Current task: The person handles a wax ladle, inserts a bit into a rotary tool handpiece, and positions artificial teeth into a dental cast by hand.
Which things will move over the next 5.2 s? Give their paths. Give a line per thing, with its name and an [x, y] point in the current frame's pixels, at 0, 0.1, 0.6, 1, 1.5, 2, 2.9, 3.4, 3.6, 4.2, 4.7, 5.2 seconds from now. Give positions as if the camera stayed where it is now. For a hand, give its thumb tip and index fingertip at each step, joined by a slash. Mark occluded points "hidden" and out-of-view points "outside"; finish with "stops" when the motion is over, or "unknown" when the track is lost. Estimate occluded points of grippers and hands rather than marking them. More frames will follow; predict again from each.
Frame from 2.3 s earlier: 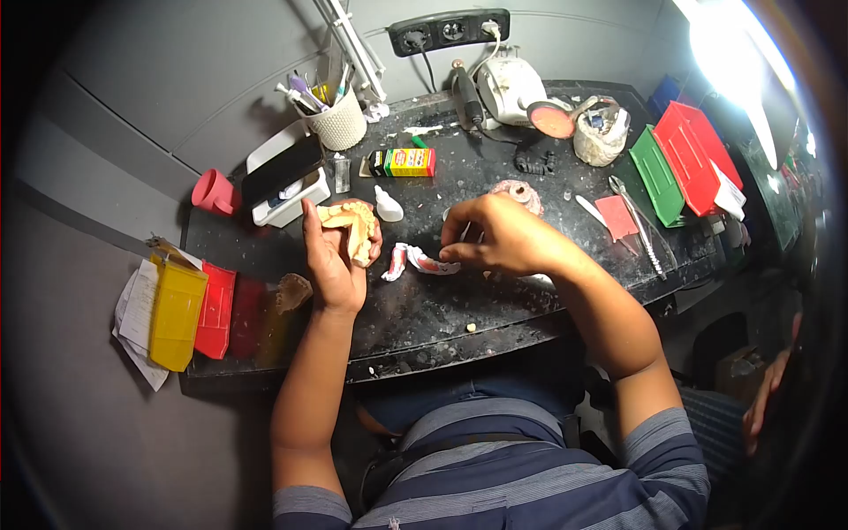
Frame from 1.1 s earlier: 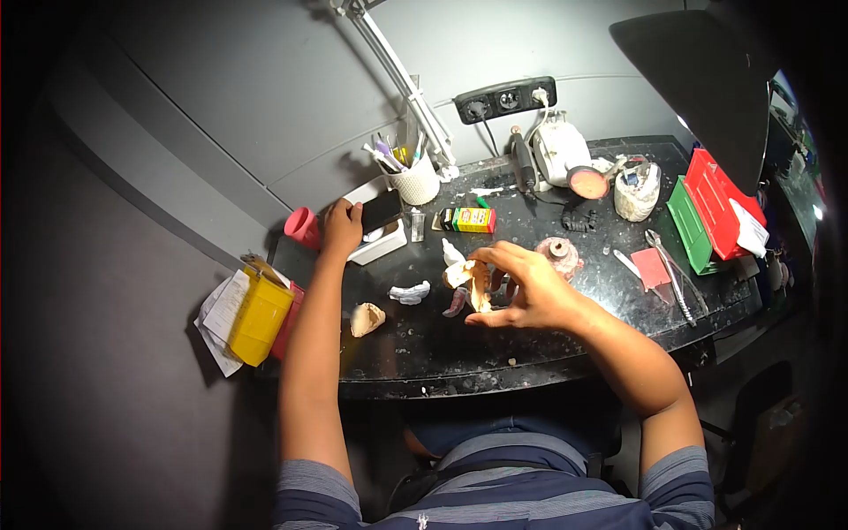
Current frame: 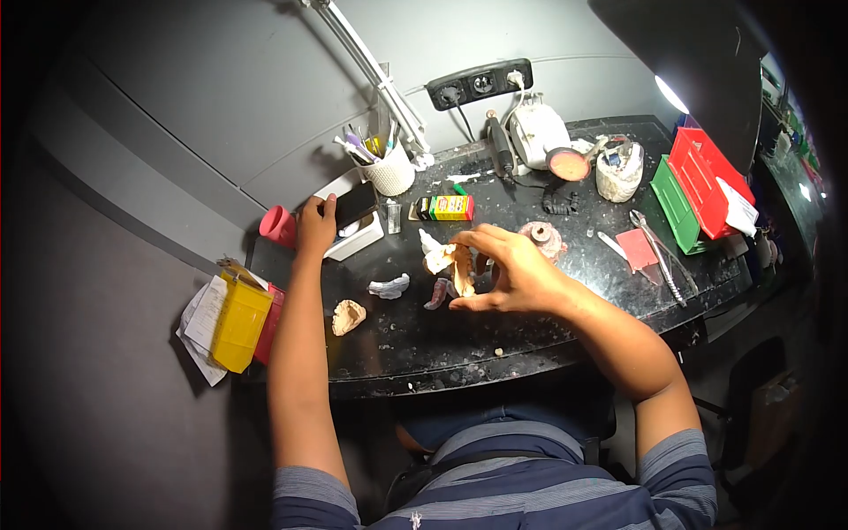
yellow horseshoe-shaped dental cast: [454, 262] [458, 258] [445, 254] [431, 261] stops
wax ladle with white cup base: [606, 170] [606, 170] [606, 170] [606, 170] [607, 161] [618, 147] [613, 195] [614, 196] [615, 195] stops
left hand: [332, 191]/[325, 202] [331, 190]/[321, 195] [415, 223]/[464, 231] [399, 238]/[450, 252] stops
right hand: [463, 302]/[456, 241] [466, 297]/[459, 234] [460, 288]/[451, 222] [500, 213]/[508, 161] [603, 170]/[646, 135] [609, 162]/[651, 136] [629, 183]/[622, 167] [617, 175]/[622, 168] [613, 174]/[624, 173] [621, 178]/[628, 173] [625, 169]/[630, 168] [630, 165]/[635, 166]

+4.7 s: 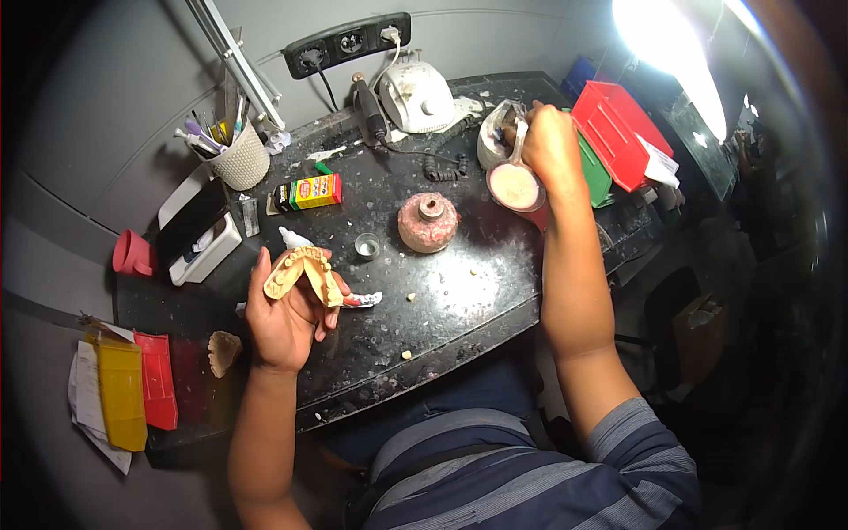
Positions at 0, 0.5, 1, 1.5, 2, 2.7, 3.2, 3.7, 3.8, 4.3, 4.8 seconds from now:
yellow horseshoe-shaped dental cast: [305, 269] [303, 270] [302, 268] [302, 270] [287, 272] [285, 273] [287, 280] [283, 295] [284, 305] [276, 310] [280, 315]
wax ladle with white cup base: [505, 150] [507, 150] [509, 149] [509, 149] [504, 149] [500, 151] [504, 150] [509, 152] [510, 150] [507, 148] [482, 165]
left hand: [254, 246]/[327, 249] [253, 246]/[327, 251] [255, 244]/[323, 247] [254, 245]/[321, 246] [241, 249]/[304, 241] [239, 250]/[300, 242] [237, 256]/[301, 249] [235, 269]/[294, 268] [234, 274]/[292, 276] [230, 278]/[290, 284] [235, 279]/[290, 286]
right hand: [524, 124]/[529, 123] [531, 120]/[537, 121] [538, 102]/[543, 106] [528, 121]/[534, 115] [534, 133]/[518, 131] [526, 139]/[511, 132] [525, 133]/[519, 124] [539, 128]/[526, 121] [537, 129]/[525, 120] [509, 169]/[515, 129] [486, 191]/[493, 156]

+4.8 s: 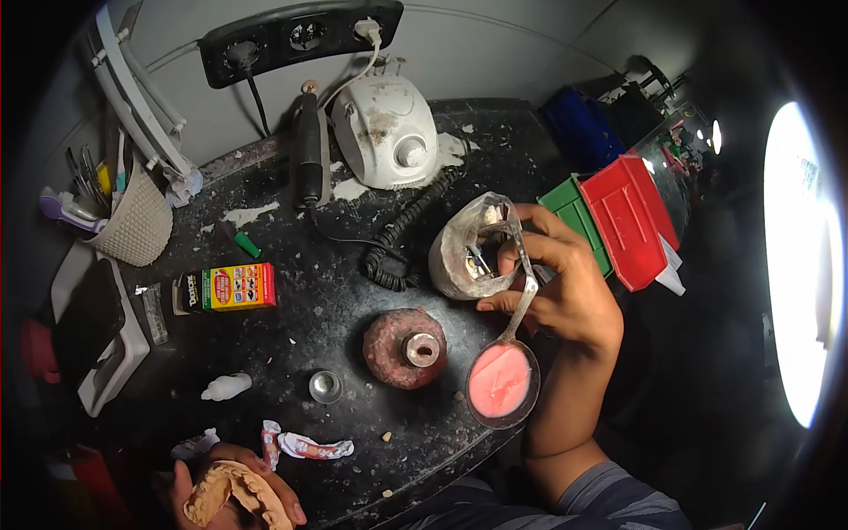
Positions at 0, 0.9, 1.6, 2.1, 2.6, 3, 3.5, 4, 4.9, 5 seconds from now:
yellow horseshoe-shaped dental cast: [238, 490] [229, 470] [242, 480] [217, 495] [197, 510] [193, 511] [187, 513] [187, 510] [188, 505] [190, 503]
wax ladle with white cup base: [485, 268] [484, 261] [481, 273] [479, 283] [484, 287] [484, 287] [484, 287] [484, 287] [518, 254] [527, 226]
thin metal bur bit: hidden hidden hidden hidden hidden hidden [558, 284] [525, 317] [544, 259] [548, 229]
left hand: [162, 439]/[237, 451] [166, 443]/[255, 458] [175, 429]/[248, 446] [158, 439]/[241, 447] [144, 443]/[217, 456] unknown
right hand: [489, 311]/[507, 264] [496, 294]/[515, 239] [492, 272]/[492, 247] [488, 265]/[495, 243] [537, 235]/[535, 234] [511, 210]/[511, 207] [584, 260]/[579, 252] [542, 313]/[521, 309] [539, 251]/[545, 261] [544, 224]/[551, 233]

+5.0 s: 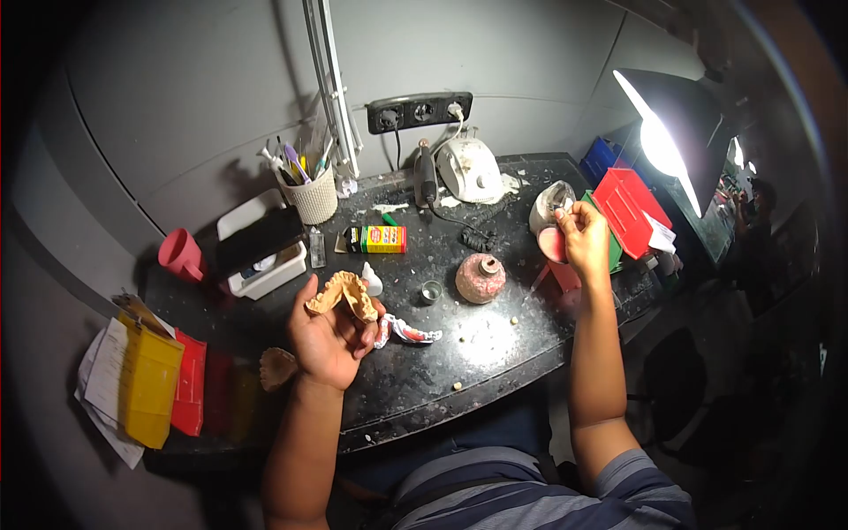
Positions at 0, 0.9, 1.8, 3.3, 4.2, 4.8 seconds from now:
yellow horseshoe-shaped dental cast: [343, 291] [371, 299] [400, 309] [438, 364] stops
wax ladle with white cup base: [551, 216] [568, 208] stops
dark grey rotary tool handpiece: [427, 174] [427, 174] [427, 174] [402, 227] [449, 266] [433, 289]
rotary bit with round polishing head: [423, 143] [423, 143] [423, 143] [340, 194] [448, 229] [442, 263]
left hand: [308, 273]/[364, 278] [329, 270]/[390, 281] [385, 304]/[404, 293] [421, 225]/[417, 210] [481, 281]/[467, 261] [467, 288]/[456, 278]
right hand: [557, 208]/[563, 215] [502, 308]/[510, 293] [452, 227]/[446, 222] [438, 249]/[442, 218] [472, 281]/[460, 246] [458, 322]/[443, 282]

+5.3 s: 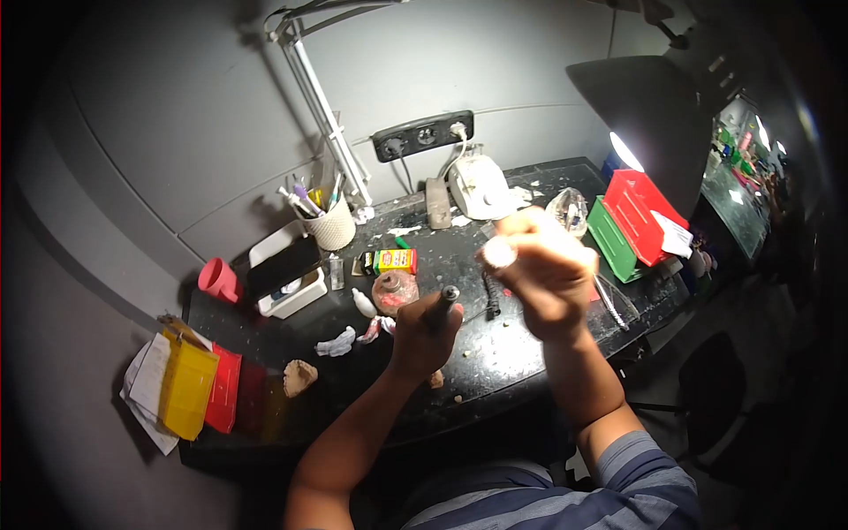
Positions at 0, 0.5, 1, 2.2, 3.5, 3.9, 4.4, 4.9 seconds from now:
dark grey rotary tool handpiece: [440, 307] [435, 304] [431, 297] [438, 301] [473, 237] [490, 235] [488, 231] [505, 221]
thin metal bur bit: hidden hidden [506, 257] [433, 282] [533, 214] [552, 209] [550, 201] [568, 200]
left hand: [458, 305]/[443, 317] [456, 304]/[440, 322] [452, 302]/[436, 319] [448, 308]/[434, 323] [262, 240]/[266, 243] [285, 257]/[262, 258] [284, 256]/[262, 260] [257, 241]/[239, 241]
right hand: [487, 263]/[493, 246] [584, 199]/[588, 202] [499, 255]/[487, 240] [451, 269]/[443, 258] [492, 222]/[469, 226] [530, 217]/[508, 217] [536, 210]/[513, 212] [547, 201]/[528, 204]

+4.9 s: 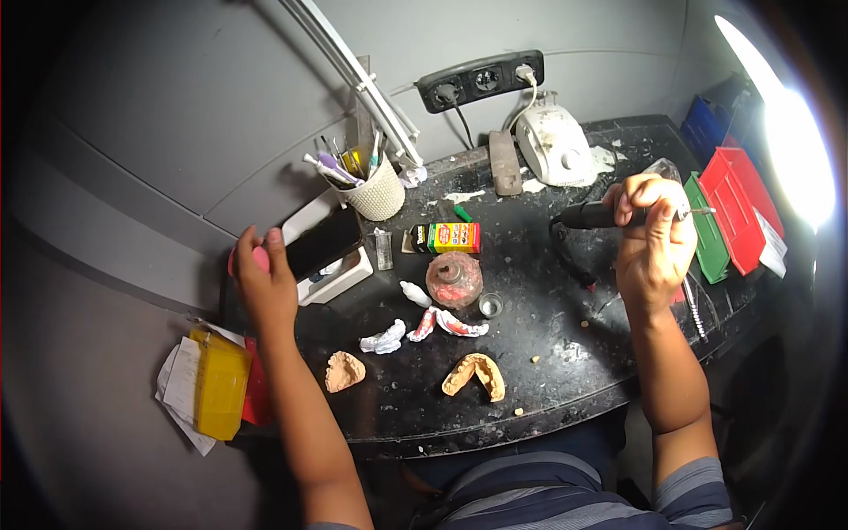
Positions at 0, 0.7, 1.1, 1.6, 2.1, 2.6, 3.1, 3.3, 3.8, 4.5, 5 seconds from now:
yellow horseshoe-shaped dental cast: [476, 372] [476, 372] [476, 372] [493, 377] [487, 374] [472, 379] [474, 379] [477, 374] hidden hidden [469, 372]
dark grey rotary tool handpiece: [607, 215] [613, 213] [615, 212] [624, 227] [543, 274] [546, 255] stops
thin metal bur bit: [702, 211] [711, 212] [699, 215] [641, 230] [515, 286] [508, 283] [508, 283] [508, 283] [508, 283] [508, 283] hidden
small ivory artificial tooth: [518, 412] [518, 412] [518, 412] [518, 412] [518, 412] [518, 412] [517, 386] [516, 375] [514, 344] [510, 352] [519, 320]
left hand: [278, 228]/[260, 226] [445, 327]/[436, 327] [497, 363]/[487, 359] [508, 385]/[500, 357] [492, 371]/[481, 346] [476, 368]/[463, 359] [475, 374]/[466, 357] [479, 358]/[476, 337] [501, 344]/[501, 331] [494, 350]/[492, 342] [482, 375]/[471, 340]
right hand: [666, 197]/[641, 197] [686, 206]/[653, 195] [648, 197]/[629, 203] [590, 218]/[600, 220] [538, 279]/[531, 265] [537, 384]/[528, 371] [539, 393]/[528, 384] [542, 347]/[537, 333] [528, 339]/[524, 331] [522, 341]/[514, 333] [524, 318]/[520, 313]

